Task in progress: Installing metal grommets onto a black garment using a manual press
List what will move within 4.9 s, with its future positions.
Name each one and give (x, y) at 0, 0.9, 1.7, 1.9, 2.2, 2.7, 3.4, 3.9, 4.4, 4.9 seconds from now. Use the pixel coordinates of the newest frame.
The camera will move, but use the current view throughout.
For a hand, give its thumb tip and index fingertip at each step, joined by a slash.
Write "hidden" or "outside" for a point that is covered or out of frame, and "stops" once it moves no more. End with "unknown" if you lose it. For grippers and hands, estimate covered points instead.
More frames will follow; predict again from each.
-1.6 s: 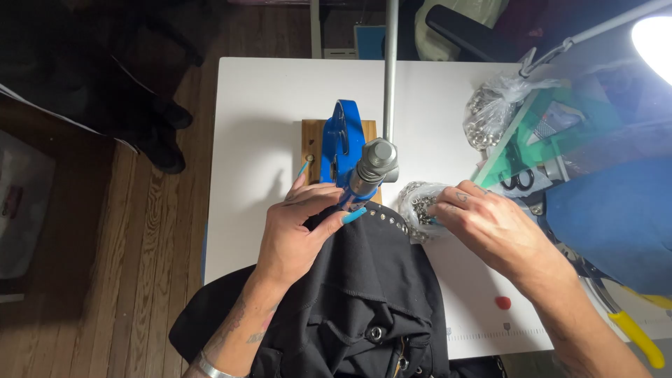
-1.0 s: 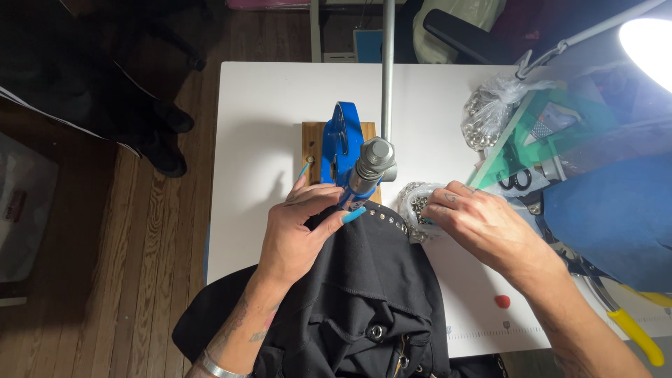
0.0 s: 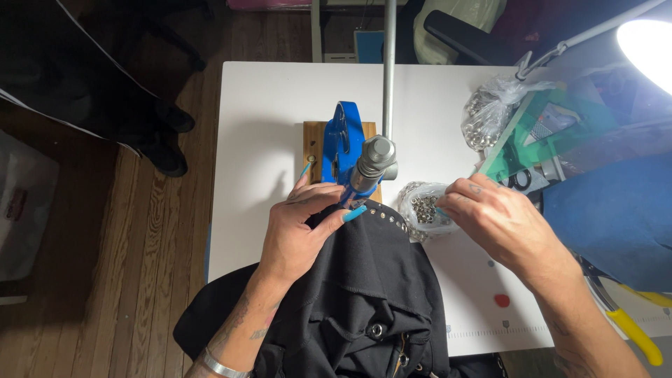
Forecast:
black garment with grommets: (349, 299) (349, 297) (347, 297) (347, 297) (346, 297) (347, 297) (345, 300) (327, 309) (309, 323) (312, 330)
right hand: (448, 208)/(445, 206) (439, 218)/(446, 218) (457, 211)/(454, 215) (447, 214)/(444, 215) (436, 214)/(443, 218) (441, 214)/(444, 220) (424, 223)/(426, 216) (366, 202)/(367, 203) (340, 285)/(346, 272) (334, 329)/(337, 314)

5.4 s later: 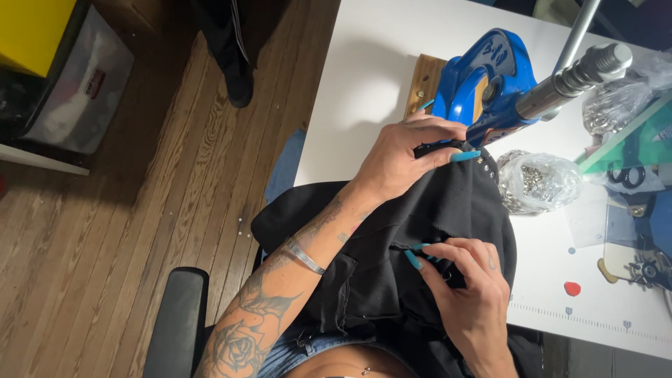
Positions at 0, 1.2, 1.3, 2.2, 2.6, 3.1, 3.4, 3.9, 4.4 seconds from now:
black garment with grommets: (397, 257) (397, 257) (397, 257) (404, 255) (416, 254) (416, 252) (420, 260) (423, 260) (419, 256)
left hand: (458, 152)/(464, 138) (461, 152)/(466, 139) (461, 152)/(465, 139) (462, 155)/(466, 139) (461, 154)/(468, 138) (456, 154)/(468, 139) (470, 158)/(479, 133) (466, 151)/(481, 139) (458, 157)/(478, 138)
right hand: (418, 259)/(426, 251) (432, 261)/(420, 252) (436, 256)/(419, 251) (480, 222)/(488, 214) (493, 155)/(497, 149) (485, 150)/(491, 148) (478, 145)/(488, 143) (478, 147)/(489, 139) (487, 163)/(491, 156)

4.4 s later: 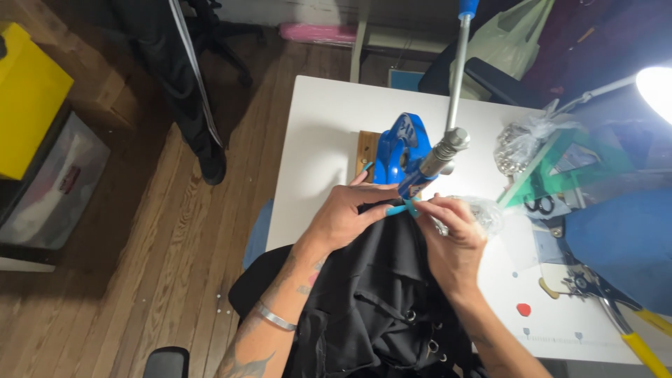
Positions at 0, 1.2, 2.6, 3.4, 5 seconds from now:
black garment with grommets: (376, 296) (378, 292) (378, 294) (367, 300) (369, 278)
left hand: (394, 207)/(404, 191) (402, 208)/(403, 181) (396, 209)/(388, 181) (393, 209)/(386, 179) unknown
right hand: (417, 209)/(418, 203) (406, 195)/(426, 183) (419, 192)/(416, 186) (403, 199)/(408, 204) (400, 195)/(405, 192)

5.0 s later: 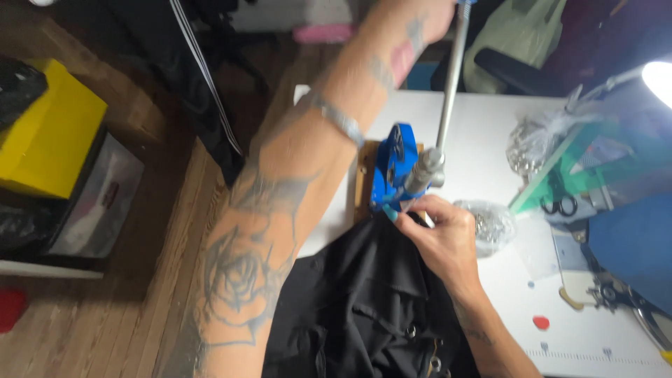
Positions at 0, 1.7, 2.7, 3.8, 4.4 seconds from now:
black garment with grommets: (362, 299) (351, 288) (375, 310) outside outside
metal press lever with blue grip: hidden (467, 240) (457, 96) stops
right hand: (393, 213)/(397, 210) (401, 228)/(398, 212) (431, 225)/(433, 216) (510, 373)/(467, 366) (524, 352)/(523, 352)

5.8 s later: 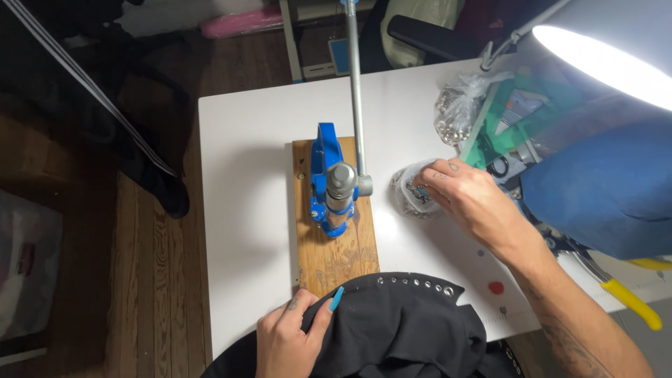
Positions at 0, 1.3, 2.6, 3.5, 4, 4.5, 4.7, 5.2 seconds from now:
black garment with grommets: (388, 334) (386, 332) (342, 361) (338, 355) (330, 334) (328, 335) (326, 340) (324, 344)
left hand: (329, 303)/(313, 316) (328, 304)/(312, 316) (313, 309)/(309, 311) (320, 259)/(326, 259) (308, 222)/(311, 237) (310, 229)/(309, 239) (310, 236)/(299, 210) (328, 237)/(324, 224)
right hand: (427, 190)/(421, 189) (431, 191)/(435, 187) (365, 263)/(367, 230) (357, 252)/(364, 272) (341, 217)/(348, 238) (338, 226)/(341, 240) (337, 225)/(340, 241) (363, 219)/(355, 211)

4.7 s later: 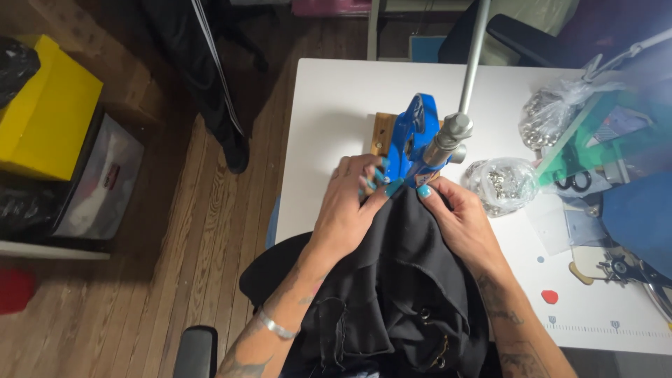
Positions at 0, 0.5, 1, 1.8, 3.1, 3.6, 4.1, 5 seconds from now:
black garment with grommets: (388, 283) (385, 287) (386, 284) (383, 280) (396, 280) (437, 321) (435, 327) (428, 333)
metal press lever with blue grip: (475, 53) (475, 53) (478, 28) (484, 227) (483, 58) stops
left hand: (397, 187)/(390, 164) (408, 195)/(407, 183) (408, 194)/(409, 182) (407, 198)/(410, 187) (375, 186)/(365, 190) (409, 270)/(389, 275) (410, 271)/(390, 279) (407, 277)/(386, 283)
right hand: (418, 187)/(416, 203) (445, 187)/(436, 180) outside (507, 328)/(514, 325) (456, 178)/(460, 205) (503, 231)/(516, 238) (498, 180)/(499, 174) (445, 230)/(440, 222)

